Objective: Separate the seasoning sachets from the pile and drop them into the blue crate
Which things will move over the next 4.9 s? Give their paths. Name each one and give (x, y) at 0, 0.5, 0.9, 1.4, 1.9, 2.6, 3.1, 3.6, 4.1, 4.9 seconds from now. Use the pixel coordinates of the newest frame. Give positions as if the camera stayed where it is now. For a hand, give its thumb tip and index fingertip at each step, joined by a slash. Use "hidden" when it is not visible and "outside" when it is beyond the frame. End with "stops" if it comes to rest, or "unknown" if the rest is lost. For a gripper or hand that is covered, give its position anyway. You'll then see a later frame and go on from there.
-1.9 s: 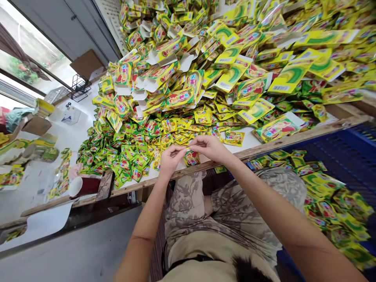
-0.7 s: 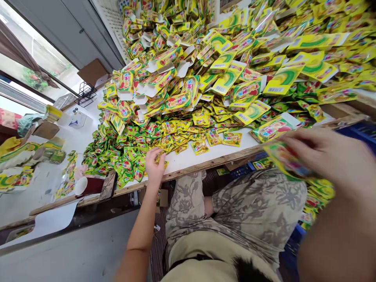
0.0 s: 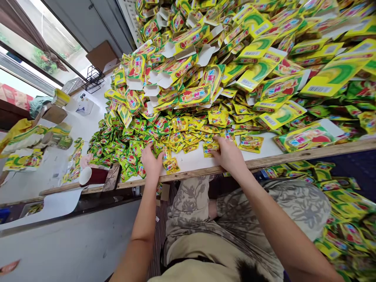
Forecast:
yellow-green printed carton: (194, 96) (194, 96) (194, 96) (194, 96) (194, 96) (200, 155) (205, 157) stops
bunch of yellow and green sachets: (210, 149) (190, 157) (192, 158) (198, 159) (211, 152) (222, 143) (214, 138) (210, 143) (205, 143) (204, 145)
left hand: (162, 151)/(152, 144) (185, 157)/(186, 164) (190, 163)/(191, 166) (200, 166)/(198, 156) (187, 95)/(195, 105) (198, 156)/(196, 150) (205, 158)/(204, 155) (205, 157)/(199, 160) (205, 158)/(198, 159) (194, 140)/(193, 145)
right hand: (212, 149)/(212, 139) (194, 158)/(198, 155) (196, 161)/(204, 161) (197, 164)/(196, 159) (208, 151)/(219, 154) (222, 141)/(226, 140) (209, 140)/(210, 134) (211, 142)/(211, 140) (208, 147)/(200, 142) (213, 141)/(209, 141)

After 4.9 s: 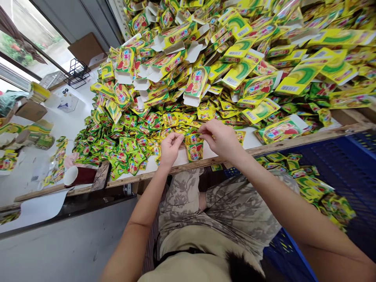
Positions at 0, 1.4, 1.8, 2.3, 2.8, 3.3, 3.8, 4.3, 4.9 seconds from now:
left hand: (184, 135)/(183, 139) (198, 149)/(195, 144) (198, 150)/(194, 145) (200, 150)/(195, 148) (200, 151)/(197, 146) (199, 149)/(197, 147) (200, 149)/(198, 145) (201, 151)/(200, 146) (203, 150)/(202, 146)
right hand: (201, 134)/(198, 135) (197, 131)/(195, 134) (201, 130)/(199, 133) (200, 131)/(200, 136) (201, 133)/(203, 138) (198, 137)/(198, 138) (198, 141)/(198, 143) (201, 142)/(201, 146) (207, 143)/(209, 151)

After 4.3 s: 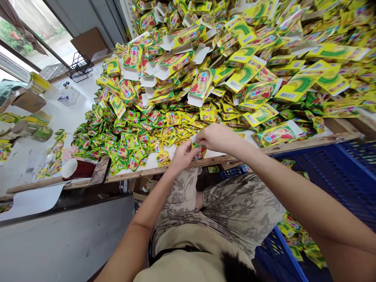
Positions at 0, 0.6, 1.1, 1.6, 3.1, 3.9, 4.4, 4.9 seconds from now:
left hand: (203, 149)/(201, 144) (205, 148)/(204, 145) (204, 147)/(202, 145) (204, 152)/(199, 146) (195, 138)/(194, 138) (196, 148)/(194, 146) (198, 149)/(195, 146) (171, 157)/(168, 153)
right hand: (203, 140)/(202, 144) (209, 142)/(210, 149) (207, 141)/(204, 141) (208, 131)/(204, 129) (196, 139)/(198, 138) (203, 145)/(200, 145) (202, 145)/(199, 147) (262, 150)/(259, 149)

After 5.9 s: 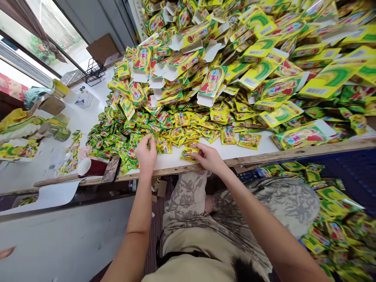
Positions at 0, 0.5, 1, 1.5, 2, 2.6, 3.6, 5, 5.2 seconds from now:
yellow-green printed carton: (211, 84) (211, 84) (211, 84) (211, 84) (211, 84) (211, 84) (221, 136) (206, 152) (204, 152)
bunch of yellow and green sachets: (190, 154) (192, 151) (196, 152) (205, 153) (204, 152) (217, 143) (254, 141) (211, 137) (208, 134)
left hand: (156, 140)/(155, 135) (195, 155)/(190, 144) (197, 155)/(191, 145) (195, 159)/(198, 156) (195, 152)/(190, 150) (200, 133)/(192, 128) (199, 136)/(197, 140) (205, 150)/(206, 142) (204, 150)/(205, 142)
right hand: (191, 154)/(190, 150) (194, 152)/(199, 152) (199, 149)/(203, 148) (201, 152)/(199, 145) (203, 149)/(199, 146) (208, 144)/(212, 140) (239, 144)/(242, 138) (210, 140)/(210, 135) (203, 137)/(204, 132)

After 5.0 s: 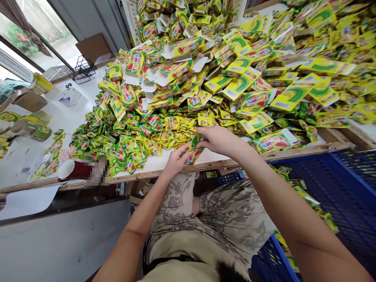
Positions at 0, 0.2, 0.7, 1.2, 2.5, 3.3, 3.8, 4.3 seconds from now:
left hand: (193, 153)/(194, 145) (191, 153)/(193, 146) (193, 153)/(194, 147) (192, 152)/(193, 145) (191, 152)/(192, 145) (186, 143)/(193, 144) (187, 144)/(188, 142) (187, 144)/(185, 144)
right hand: (197, 144)/(197, 139) (191, 141)/(192, 136) (185, 134)/(190, 133) (192, 140)/(190, 138) (192, 144)/(194, 148) (190, 146)/(194, 143) (191, 145)/(192, 145) (187, 144)/(190, 143)

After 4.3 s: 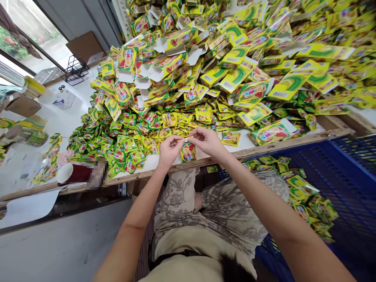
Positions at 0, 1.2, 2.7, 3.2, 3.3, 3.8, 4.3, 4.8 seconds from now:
bunch of yellow and green sachets: hidden hidden (172, 138) (182, 139) (184, 140) (183, 146) (192, 152) (204, 142)
left hand: (186, 141)/(184, 141) (153, 143)/(149, 135) (166, 139)/(157, 145) (182, 145)/(176, 137) (179, 143)/(176, 137) (186, 149)/(180, 141) (186, 154)/(183, 147) (190, 102)/(181, 101)

